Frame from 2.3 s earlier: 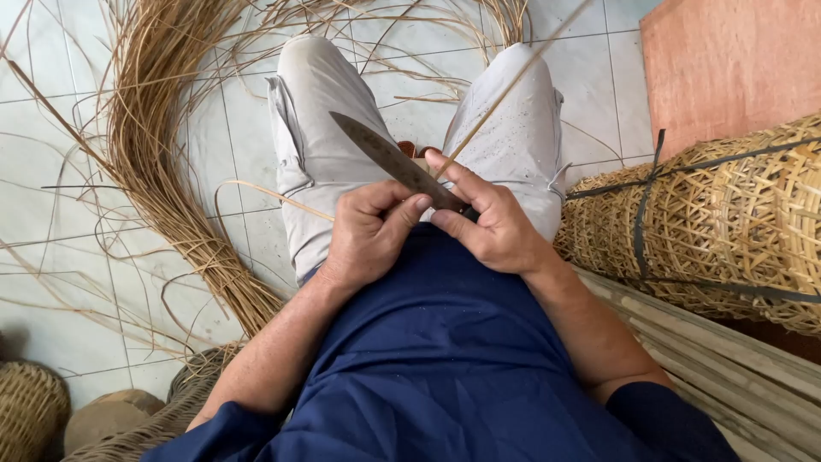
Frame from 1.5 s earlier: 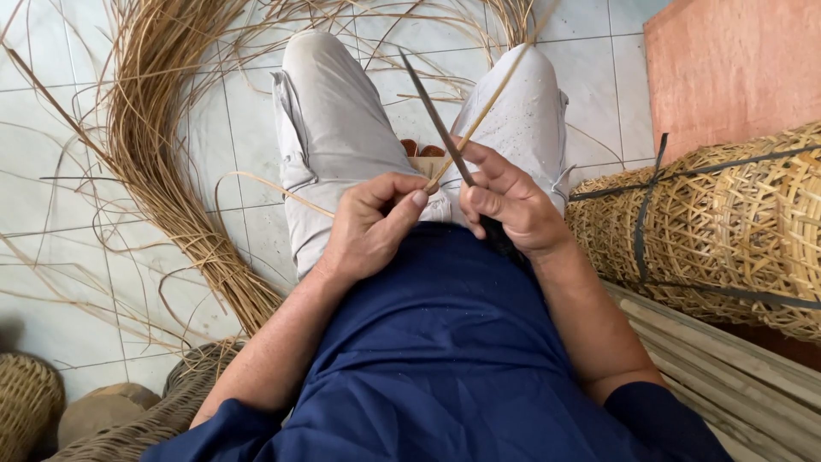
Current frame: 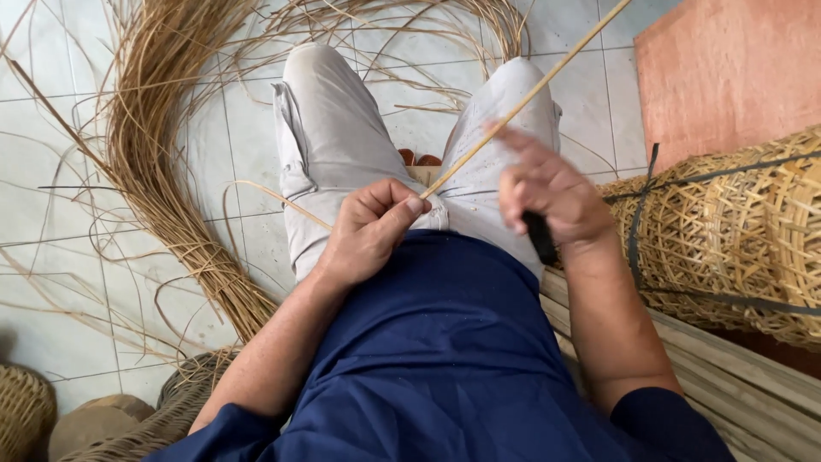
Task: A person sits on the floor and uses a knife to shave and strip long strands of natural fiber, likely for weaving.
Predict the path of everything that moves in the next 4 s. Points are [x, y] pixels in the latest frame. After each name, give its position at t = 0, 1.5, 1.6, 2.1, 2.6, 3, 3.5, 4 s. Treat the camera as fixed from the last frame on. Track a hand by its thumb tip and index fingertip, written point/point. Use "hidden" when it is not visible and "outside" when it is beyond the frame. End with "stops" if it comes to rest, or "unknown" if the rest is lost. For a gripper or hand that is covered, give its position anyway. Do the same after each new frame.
black-handled knife: [516, 167] [513, 192] [604, 123] [580, 147] [572, 139] [574, 150] [504, 176] [455, 192]
long thin fiber strand: [459, 164] [477, 201] [495, 175] [505, 175] [509, 169] [499, 174] [499, 178] [490, 177]
left hand: [419, 201]/[421, 211] [447, 225]/[448, 233] [441, 217]/[437, 230] [428, 216]/[427, 217] [433, 222]/[435, 227] [422, 232]/[422, 236] [472, 213]/[487, 207] [480, 212]/[485, 209]
right hand: [514, 195]/[492, 125] [510, 227]/[491, 169] [610, 144]/[600, 80] [579, 187]/[558, 126] [571, 176]/[560, 109] [566, 178]/[552, 119] [513, 214]/[491, 160] [471, 234]/[466, 158]

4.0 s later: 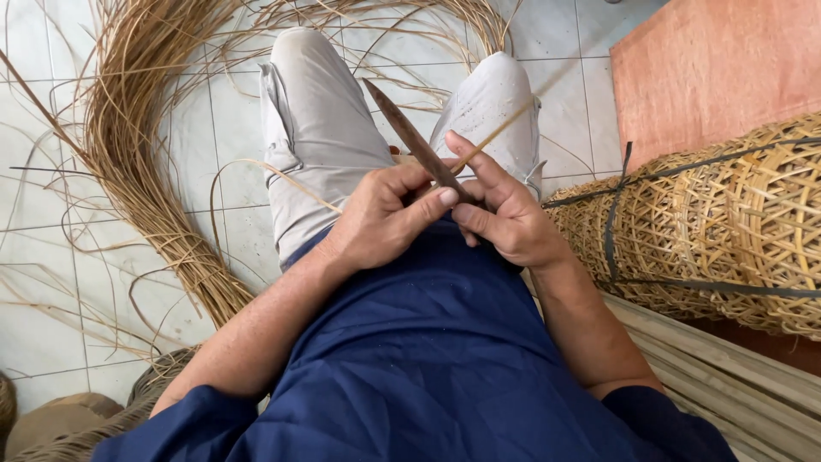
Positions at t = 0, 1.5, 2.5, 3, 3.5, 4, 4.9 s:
black-handled knife: [439, 171] [540, 127] [525, 138] [546, 123] [507, 147] [449, 170] [424, 169]
long thin fiber strand: [472, 154] [460, 148] [466, 151] [466, 150] [466, 143] [465, 155] [449, 144]
left hand: [461, 185]/[467, 183] [410, 185]/[412, 195] [406, 185]/[402, 188] [401, 184]/[400, 188] [413, 180]/[416, 186] [414, 190]/[418, 196] [435, 176]/[433, 185]
right hand: [453, 211]/[449, 137] [536, 151]/[522, 85] [521, 151]/[503, 87] [545, 150]/[524, 86] [508, 162]/[484, 108] [461, 205]/[441, 150] [438, 201]/[435, 133]

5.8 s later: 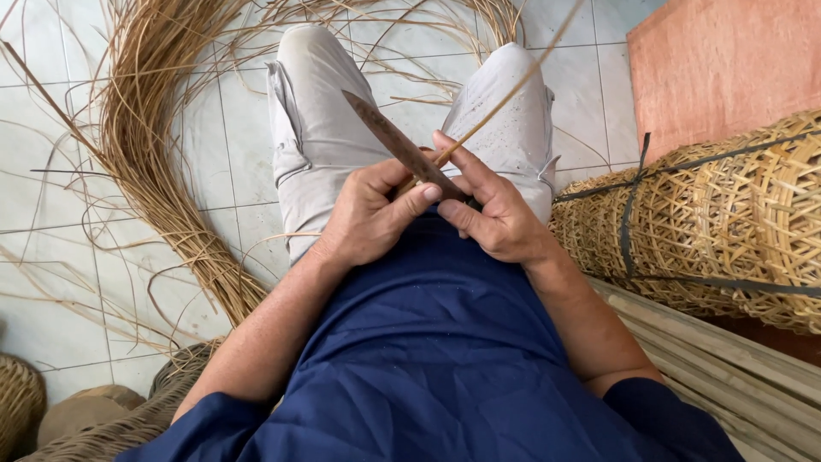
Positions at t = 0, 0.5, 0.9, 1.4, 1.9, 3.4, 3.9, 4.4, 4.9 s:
black-handled knife: [431, 175] [510, 150] [456, 177] [511, 134] [531, 138] [429, 171] [492, 151] [477, 145] [478, 139]
long thin fiber strand: [457, 145] [464, 154] [469, 152] [468, 144] [464, 145] [456, 150] [454, 141] [464, 161] [458, 166]
left hand: [436, 181]/[437, 181] [420, 188]/[429, 182] [421, 191]/[428, 194] [423, 188]/[429, 191] [411, 191]/[415, 191] [442, 182]/[438, 187] [424, 170]/[432, 167] [434, 186]/[443, 180] [438, 189]/[442, 180]
right hand: [442, 204]/[437, 133] [506, 167]/[487, 114] [472, 204]/[450, 153] [513, 162]/[498, 97] [527, 156]/[511, 97] [438, 206]/[431, 146] [489, 177]/[475, 143] [450, 176]/[459, 168] [454, 172]/[461, 174]

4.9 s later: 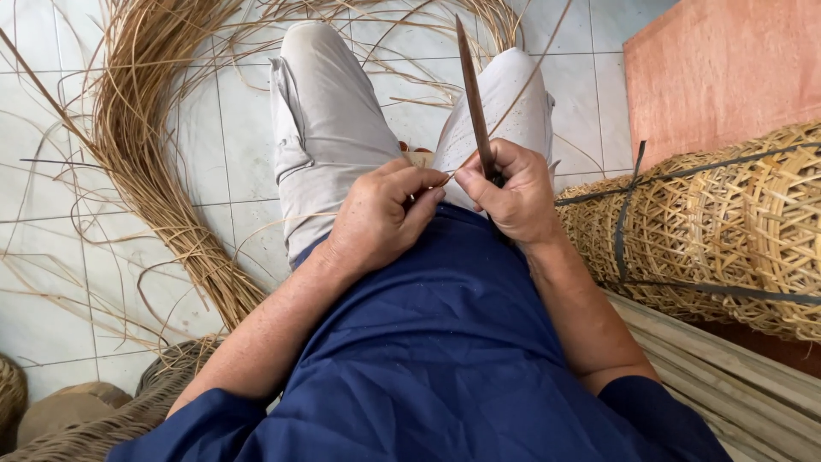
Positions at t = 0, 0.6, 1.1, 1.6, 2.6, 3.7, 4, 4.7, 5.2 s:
black-handled knife: [482, 141] [485, 181] [460, 182] [468, 169] [513, 142] [517, 126] [442, 181] [475, 151] [428, 179]
long thin fiber strand: [462, 167] [469, 157] [466, 155] [448, 162] [464, 146] [453, 140] [454, 139] [465, 148] [447, 144]
left hand: [442, 190]/[445, 181] [442, 183]/[450, 177] [426, 179]/[427, 174] [426, 180]/[420, 182] [424, 186]/[427, 191] [419, 181]/[408, 184] [412, 177]/[410, 177] [419, 188]/[421, 188] [420, 169]/[423, 179]
right hand: [458, 173]/[464, 175] [496, 210]/[473, 162] [470, 203]/[450, 150] [485, 192]/[465, 144] [508, 160]/[489, 103] [510, 144]/[499, 84] [458, 210]/[431, 158] [483, 171]/[456, 135] [441, 206]/[417, 144]

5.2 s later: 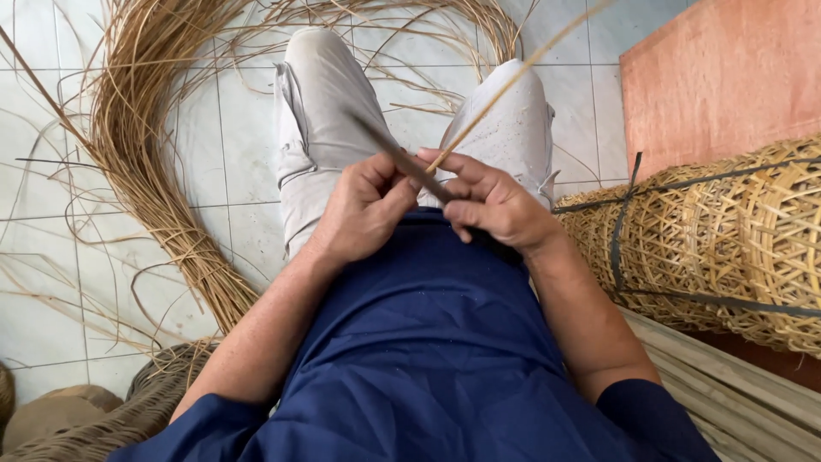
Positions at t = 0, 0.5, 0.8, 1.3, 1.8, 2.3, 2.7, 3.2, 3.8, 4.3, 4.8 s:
black-handled knife: [430, 185] [434, 164] [427, 173] [421, 172] [422, 171] [418, 181] [458, 182] [491, 190] [550, 125] [461, 181] [450, 184]
long thin fiber strand: [449, 150] [449, 144] [449, 145] [448, 146] [449, 147] [446, 156] [461, 159] [465, 148] [469, 151] [463, 152] [463, 164]
left hand: [422, 175]/[425, 185] [425, 190]/[439, 175] [432, 177]/[436, 183] [432, 182]/[431, 190] [427, 187]/[432, 178] [419, 189]/[439, 186] [423, 196]/[448, 166] [418, 187]/[438, 178] [416, 188]/[421, 196] [413, 187]/[419, 202] [431, 192]/[431, 198]
right hand: [442, 212]/[419, 150] [447, 195]/[431, 138] [439, 204]/[424, 139] [435, 204]/[426, 141] [435, 202]/[430, 153] [437, 213]/[431, 175] [470, 207]/[455, 170] [501, 217]/[479, 151] [548, 149]/[523, 87] [485, 199]/[468, 141] [464, 215]/[442, 159]

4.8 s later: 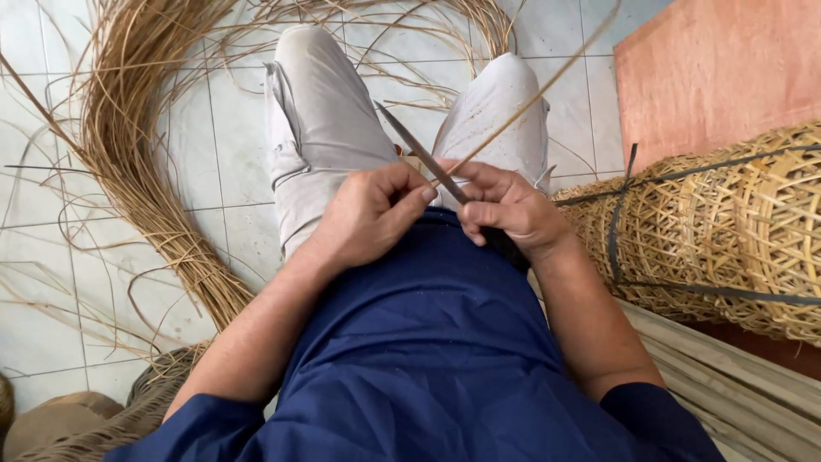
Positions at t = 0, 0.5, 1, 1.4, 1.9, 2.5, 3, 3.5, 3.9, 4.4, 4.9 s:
black-handled knife: [449, 184] [437, 189] [498, 159] [452, 185] [473, 172] [487, 160] [435, 178] [421, 178] [427, 172] [424, 170] [418, 182]
long thin fiber strand: [462, 163] [466, 168] [459, 158] [465, 166] [468, 160] [458, 152] [460, 158] [452, 153] stops
left hand: [429, 192]/[430, 198] [419, 190]/[418, 203] [414, 198]/[414, 215] [422, 196]/[414, 201] [423, 191]/[420, 204] [422, 183]/[425, 201] [442, 191]/[439, 189] [439, 186]/[439, 195] [436, 179]/[438, 190] [432, 184]/[426, 189] [421, 176]/[430, 182]
right hand: [463, 214]/[440, 159] [452, 216]/[430, 165] [502, 177]/[480, 126] [462, 209]/[440, 166] [479, 192]/[455, 149] [489, 180]/[463, 138] [446, 208]/[427, 147] [440, 214]/[436, 151] [439, 203]/[439, 157] [435, 208]/[431, 163] [438, 211]/[436, 152]

